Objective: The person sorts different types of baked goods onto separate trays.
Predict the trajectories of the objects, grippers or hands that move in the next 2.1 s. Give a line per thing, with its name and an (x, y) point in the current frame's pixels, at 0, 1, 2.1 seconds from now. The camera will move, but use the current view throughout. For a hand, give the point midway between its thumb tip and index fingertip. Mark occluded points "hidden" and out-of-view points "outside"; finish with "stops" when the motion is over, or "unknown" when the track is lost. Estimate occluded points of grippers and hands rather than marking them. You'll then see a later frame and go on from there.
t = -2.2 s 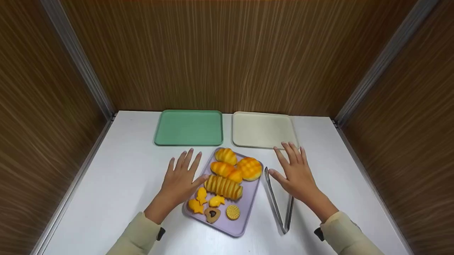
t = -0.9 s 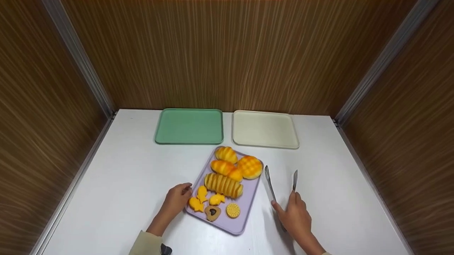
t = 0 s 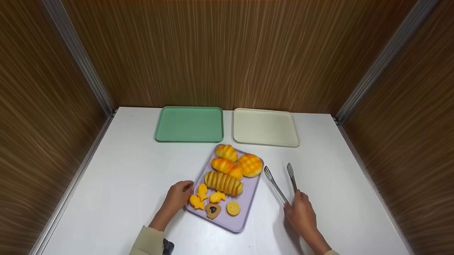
metal tongs: (287, 193) (277, 185) (272, 179)
right hand: (296, 194) (285, 187) (282, 181)

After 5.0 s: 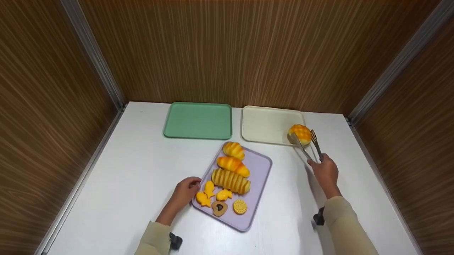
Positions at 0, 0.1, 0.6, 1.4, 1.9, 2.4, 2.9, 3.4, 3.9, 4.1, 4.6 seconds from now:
metal tongs: (311, 150) (311, 150) (309, 148) (299, 150) (275, 156) (257, 160) (255, 159) (254, 156) (256, 154) stops
right hand: (318, 157) (317, 156) (315, 154) (305, 155) (282, 162) (264, 162) (262, 162) (262, 160) (265, 158) stops

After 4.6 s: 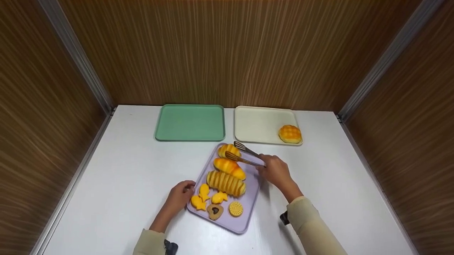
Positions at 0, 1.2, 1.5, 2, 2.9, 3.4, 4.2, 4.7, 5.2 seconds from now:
metal tongs: (253, 157) (258, 161) (255, 160) (255, 161) (274, 153) (282, 149) (283, 147) (282, 145) (270, 155)
small plump croissant: (229, 151) (229, 151) (229, 151) (229, 151) (252, 136) (267, 131) stops
right hand: (262, 160) (268, 163) (265, 163) (265, 164) (282, 159) (290, 155) (290, 153) (291, 151) (278, 161)

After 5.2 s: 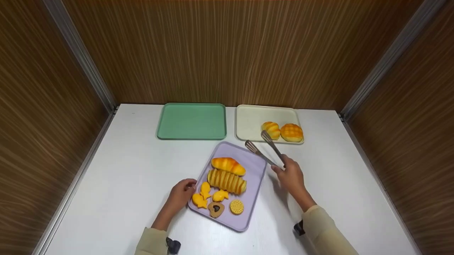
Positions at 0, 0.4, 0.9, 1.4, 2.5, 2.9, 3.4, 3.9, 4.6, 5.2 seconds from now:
metal tongs: (271, 153) (260, 167) (257, 172) (255, 175) (258, 172) (261, 165) (268, 157) (270, 146) (267, 141) (265, 142)
long orange croissant: (228, 166) (228, 166) (228, 166) (228, 166) (231, 161) (236, 152) (245, 141) (252, 130) stops
right hand: (279, 160) (271, 172) (266, 176) (266, 178) (268, 175) (271, 171) (275, 163) (278, 154) (275, 148) (275, 147)

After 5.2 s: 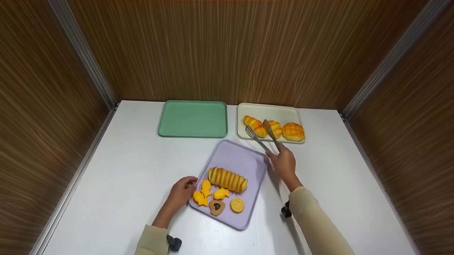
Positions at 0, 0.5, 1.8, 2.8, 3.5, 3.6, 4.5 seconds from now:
metal tongs: (267, 140) (261, 157) (258, 189) (260, 187) (273, 169) (277, 166) (293, 135)
long ridged bread roll: (228, 179) (228, 179) (228, 179) (229, 176) (243, 156) (246, 153) (270, 123)
right hand: (276, 146) (269, 163) (271, 191) (273, 190) (285, 172) (289, 169) (306, 141)

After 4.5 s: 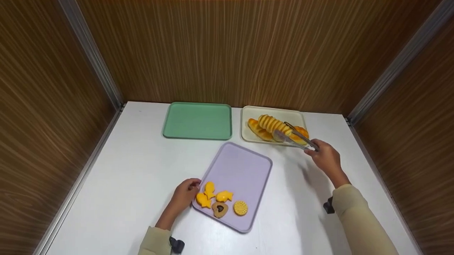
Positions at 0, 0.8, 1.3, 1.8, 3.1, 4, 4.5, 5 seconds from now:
metal tongs: (297, 139) (292, 126) (292, 123) (301, 124) (290, 131) (285, 149) (279, 180) (270, 205)
long ridged bread roll: (275, 126) (270, 116) (273, 114) (282, 114) (276, 116) stops
right hand: (311, 145) (301, 129) (302, 127) (310, 128) (302, 134) (297, 153) (291, 182) (283, 205)

